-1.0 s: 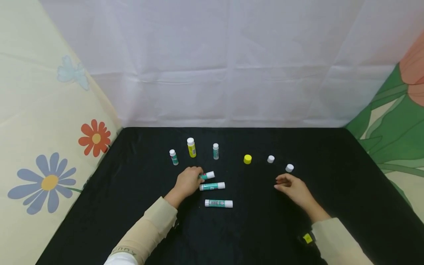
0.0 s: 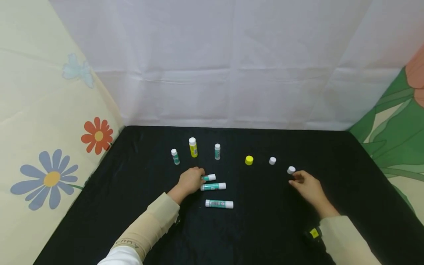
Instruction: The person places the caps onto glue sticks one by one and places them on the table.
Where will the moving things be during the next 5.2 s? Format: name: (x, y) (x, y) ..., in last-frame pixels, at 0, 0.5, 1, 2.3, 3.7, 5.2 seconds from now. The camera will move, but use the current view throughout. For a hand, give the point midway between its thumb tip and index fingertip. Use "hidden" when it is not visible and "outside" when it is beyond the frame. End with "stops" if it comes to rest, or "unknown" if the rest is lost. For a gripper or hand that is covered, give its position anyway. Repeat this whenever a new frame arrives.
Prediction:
white glue stick cap: (291, 170) (291, 170) (290, 170) (290, 169) (287, 171) (277, 174)
left hand: (213, 179) (209, 175) (199, 170) (182, 158) (184, 154) (187, 160)
right hand: (301, 178) (303, 176) (302, 173) (300, 169) (296, 169) (288, 172)

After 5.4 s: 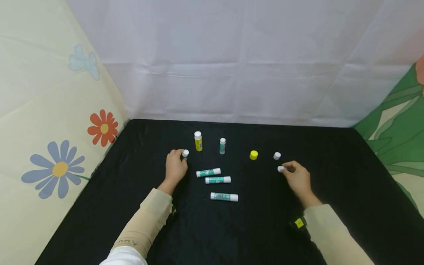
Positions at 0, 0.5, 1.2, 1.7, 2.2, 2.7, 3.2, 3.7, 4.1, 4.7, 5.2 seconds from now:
teal and white glue stick: (185, 155) (187, 157) (193, 161) (196, 162) (199, 164) (202, 166) (205, 167) (207, 170) (210, 174) (213, 178) (215, 180)
white glue stick cap: (281, 169) (277, 169) (273, 167) (267, 167) (260, 168) (258, 167) (252, 169) (248, 173) (243, 173) (242, 176) (239, 178)
left hand: (194, 155) (197, 157) (203, 160) (205, 162) (208, 164) (211, 165) (213, 167) (215, 169) (218, 173) (222, 178) (225, 179)
right hand: (291, 167) (287, 168) (284, 166) (278, 165) (271, 167) (268, 167) (263, 169) (259, 172) (254, 173) (252, 176) (249, 177)

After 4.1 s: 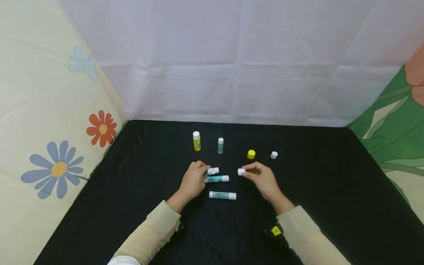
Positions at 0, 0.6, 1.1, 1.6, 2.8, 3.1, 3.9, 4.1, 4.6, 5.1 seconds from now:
teal and white glue stick: (208, 173) (212, 176) (214, 179) (216, 180) (220, 183) (220, 183) (221, 186) stops
white glue stick cap: (241, 172) (239, 175) (237, 177) (235, 177) (231, 181) (230, 182) (228, 185) stops
left hand: (217, 172) (220, 176) (223, 178) (226, 180) (231, 184) stops
right hand: (251, 171) (250, 175) (247, 176) (245, 176) (241, 181) (241, 181) (238, 185) stops

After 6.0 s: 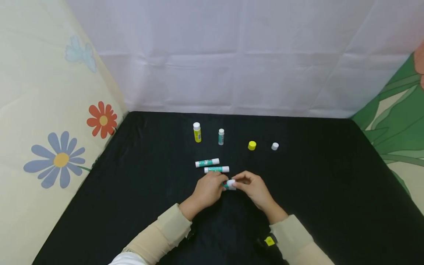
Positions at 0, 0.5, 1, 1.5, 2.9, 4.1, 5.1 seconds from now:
teal and white glue stick: (224, 185) (224, 196) (225, 199) stops
white glue stick cap: (231, 183) (231, 196) (232, 199) stops
left hand: (235, 185) (234, 196) (233, 201) (234, 201) (214, 157) (205, 144) unknown
right hand: (241, 182) (249, 184) (257, 181) (262, 175) (261, 161) (269, 150) (266, 148)

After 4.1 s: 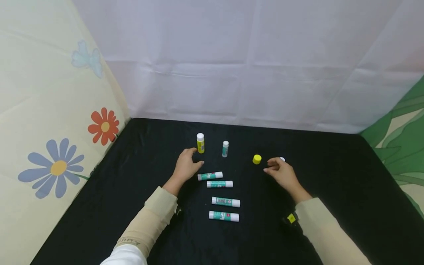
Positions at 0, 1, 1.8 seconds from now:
right hand: (276, 166) (272, 163) (268, 160)

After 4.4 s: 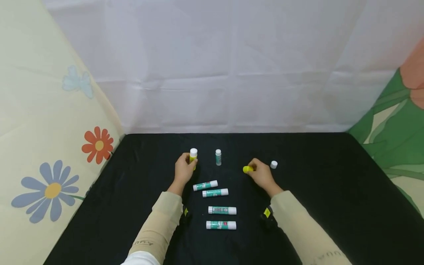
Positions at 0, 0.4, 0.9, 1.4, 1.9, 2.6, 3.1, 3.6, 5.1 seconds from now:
yellow glue stick: (193, 157) (195, 159) (198, 163) (203, 168) (208, 172) (211, 176) (212, 178) (214, 179) (217, 183)
yellow glue stick cap: (247, 169) (243, 171) (241, 172) (238, 172) (237, 171) (235, 174) (234, 175) (232, 177) (229, 180)
left hand: (203, 158) (205, 159) (209, 163) (214, 167) (217, 172) (220, 176) (223, 178) (224, 179) (227, 183)
right hand: (257, 170) (253, 171) (252, 171) (250, 171) (248, 170) (246, 174) (245, 175) (244, 176) (241, 180)

